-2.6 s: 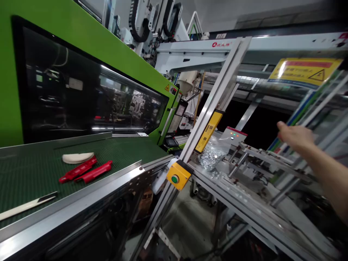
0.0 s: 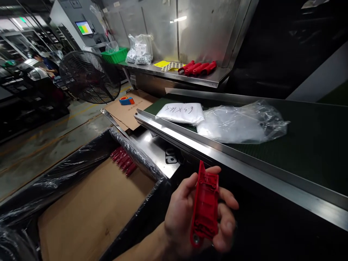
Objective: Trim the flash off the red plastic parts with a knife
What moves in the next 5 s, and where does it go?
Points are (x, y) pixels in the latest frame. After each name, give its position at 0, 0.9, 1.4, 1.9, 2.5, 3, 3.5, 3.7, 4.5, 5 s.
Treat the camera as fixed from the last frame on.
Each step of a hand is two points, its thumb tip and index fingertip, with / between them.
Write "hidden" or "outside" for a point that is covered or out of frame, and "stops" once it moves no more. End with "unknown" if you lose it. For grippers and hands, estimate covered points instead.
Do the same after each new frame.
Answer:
red plastic housing part: (206, 205) (214, 236) (212, 254) (211, 258) (210, 257) (209, 221) (211, 202) (214, 207) (206, 244) (210, 251)
craft knife with cream handle: hidden hidden (282, 234) (284, 240) (285, 244) outside outside outside outside outside
left hand: (195, 172)/(227, 169) (237, 207)/(230, 204) (237, 219)/(249, 226) (241, 224)/(254, 231) (239, 224)/(252, 233) (229, 200)/(240, 206) (229, 188)/(234, 192) (232, 194)/(239, 197) outside/(260, 248) outside

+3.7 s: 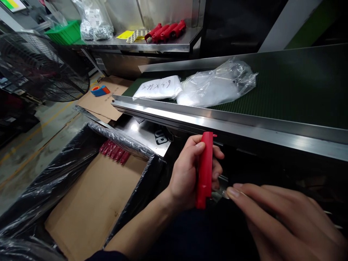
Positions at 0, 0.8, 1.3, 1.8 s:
red plastic housing part: (205, 170) (215, 195) (222, 198) (217, 208)
craft knife with cream handle: (250, 199) (281, 181) (301, 175) (284, 193)
left hand: (204, 142)/(209, 143) (245, 185)/(227, 175) (251, 198)/(234, 187) (237, 190)/(241, 189)
right hand: (255, 213)/(230, 195) (247, 196)/(241, 173) (277, 184)/(267, 164) (268, 201)/(254, 182)

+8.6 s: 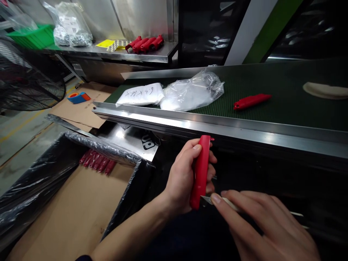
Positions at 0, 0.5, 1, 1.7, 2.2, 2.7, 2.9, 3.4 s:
red plastic housing part: (201, 173) (205, 172) (206, 174) (221, 203) (221, 205) (217, 205) (213, 200) (211, 201)
craft knife with cream handle: (239, 209) (246, 201) (260, 197) (282, 185) (270, 187) (272, 175) (269, 182) (270, 183)
left hand: (202, 145)/(211, 145) (206, 144)/(214, 144) (226, 158)/(215, 150) (256, 205)/(233, 185) (251, 209)/(232, 186) (241, 199)/(227, 186) (237, 187)/(223, 180) (234, 189)/(221, 182)
right hand: (235, 217)/(211, 202) (243, 212)/(219, 192) (258, 202)/(254, 183) (245, 172)/(233, 179) (234, 181)/(231, 173) (249, 172)/(247, 163) (253, 186)/(247, 169) (252, 191)/(242, 172)

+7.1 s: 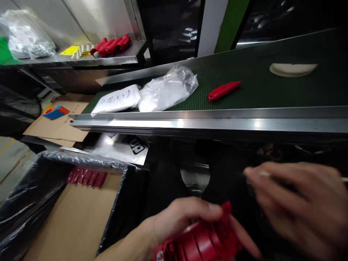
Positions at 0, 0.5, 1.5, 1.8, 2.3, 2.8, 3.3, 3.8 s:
red plastic housing part: (200, 241) (183, 177) (165, 162) (144, 168) (142, 177) (142, 179) (148, 178) (151, 164)
craft knife with cream handle: (277, 178) (234, 205) (266, 109) (273, 88) (250, 105) stops
small clear plastic bag: hidden hidden hidden hidden hidden (155, 102) (166, 101) (163, 157)
left hand: (213, 205)/(257, 255) (177, 148)/(197, 148) (155, 139)/(171, 133) (138, 148)/(149, 141) (134, 158)/(145, 153) (133, 162)/(145, 157) (139, 160)/(152, 153) (168, 161)/(159, 148)
right hand: (256, 194)/(238, 180) (227, 213)/(211, 204) unknown

